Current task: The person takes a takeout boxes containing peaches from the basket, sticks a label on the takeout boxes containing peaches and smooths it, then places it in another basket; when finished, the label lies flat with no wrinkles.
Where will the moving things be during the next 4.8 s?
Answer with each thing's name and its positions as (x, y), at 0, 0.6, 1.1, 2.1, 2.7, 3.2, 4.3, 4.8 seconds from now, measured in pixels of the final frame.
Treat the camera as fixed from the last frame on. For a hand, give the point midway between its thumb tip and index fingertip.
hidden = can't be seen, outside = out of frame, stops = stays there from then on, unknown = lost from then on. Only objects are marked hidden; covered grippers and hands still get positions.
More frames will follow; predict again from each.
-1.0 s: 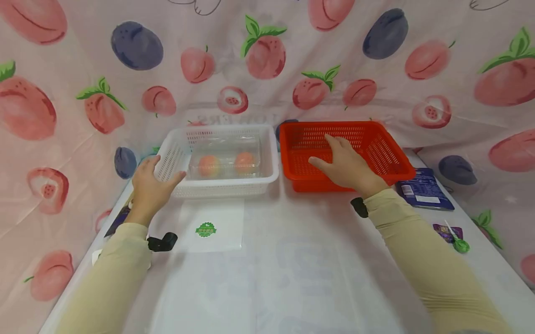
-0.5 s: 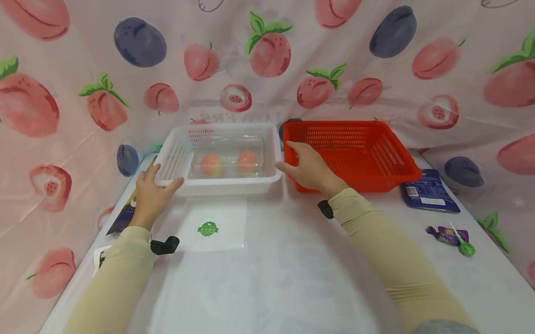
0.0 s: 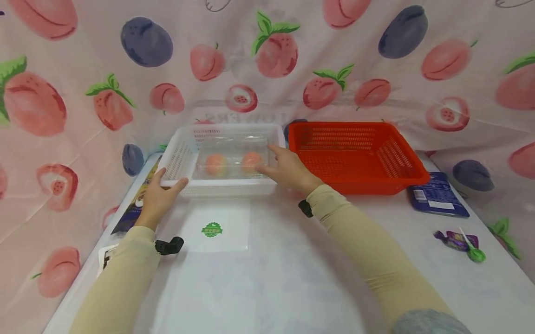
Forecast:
clear plastic takeout box of peaches: (232, 158) (229, 157) (224, 156) (222, 156) (228, 138) (246, 133) (308, 165) (336, 185)
right hand: (263, 156) (250, 156) (247, 147) (244, 151) (255, 134) (279, 131) (352, 167) (380, 188)

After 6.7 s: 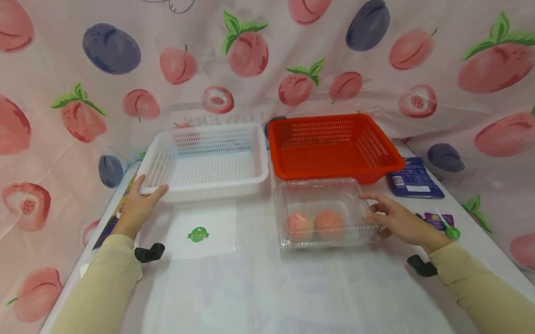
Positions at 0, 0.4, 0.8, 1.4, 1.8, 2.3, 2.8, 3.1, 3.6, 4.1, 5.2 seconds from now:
right hand: (361, 205) (361, 202) (365, 202) (368, 199) (376, 194) (360, 188) (274, 218) (239, 236) (226, 252) stops

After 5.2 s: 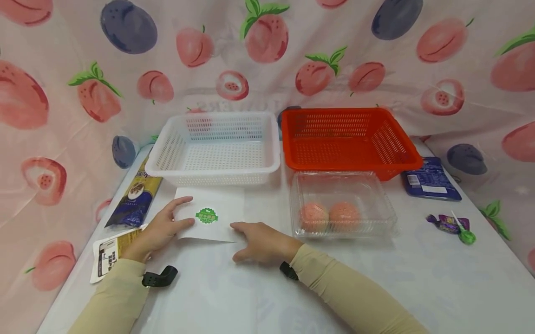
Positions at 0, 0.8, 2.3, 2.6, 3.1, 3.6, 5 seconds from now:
round green sticker label: (206, 215) (219, 207) (260, 191) (285, 180) (327, 180) (345, 187) (340, 190)
white glossy label backing sheet: (210, 213) (222, 197) (235, 194) (231, 196) (225, 201) (223, 204) (214, 220)
left hand: (196, 208) (209, 205) (218, 200) (215, 203) (210, 204) (209, 207) (201, 215)
right hand: (234, 240) (233, 205) (263, 192) (289, 183) (330, 179) (345, 186) (339, 189)

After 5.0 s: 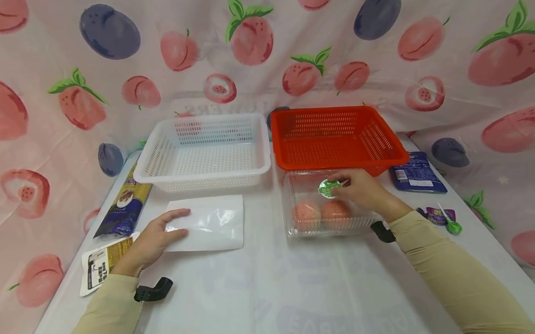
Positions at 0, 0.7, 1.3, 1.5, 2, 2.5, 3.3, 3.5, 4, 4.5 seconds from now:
left hand: (193, 220) (193, 218) (196, 219) (194, 216) (195, 218) (193, 215) (200, 208) (223, 206) (280, 203) (294, 205)
right hand: (329, 187) (328, 189) (328, 189) (327, 189) (324, 190) (323, 196) (362, 187) (368, 188) (370, 193) (369, 197)

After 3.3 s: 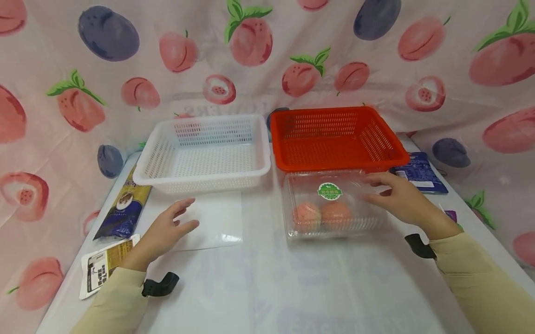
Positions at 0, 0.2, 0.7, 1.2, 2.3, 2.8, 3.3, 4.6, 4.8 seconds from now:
clear plastic takeout box of peaches: (333, 204) (333, 204) (333, 204) (332, 206) (341, 176) (344, 144) (352, 123) (339, 138) (337, 139)
round green sticker label: (329, 191) (329, 191) (329, 191) (329, 193) (340, 161) (343, 129) (350, 111) (333, 129) (332, 130)
left hand: (200, 209) (223, 208) (280, 204) (294, 206) (294, 181) (299, 153) (291, 168) (293, 157) (292, 157)
right hand: (362, 188) (368, 189) (370, 194) (369, 198) (389, 168) (391, 135) (394, 116) (371, 128) (368, 130)

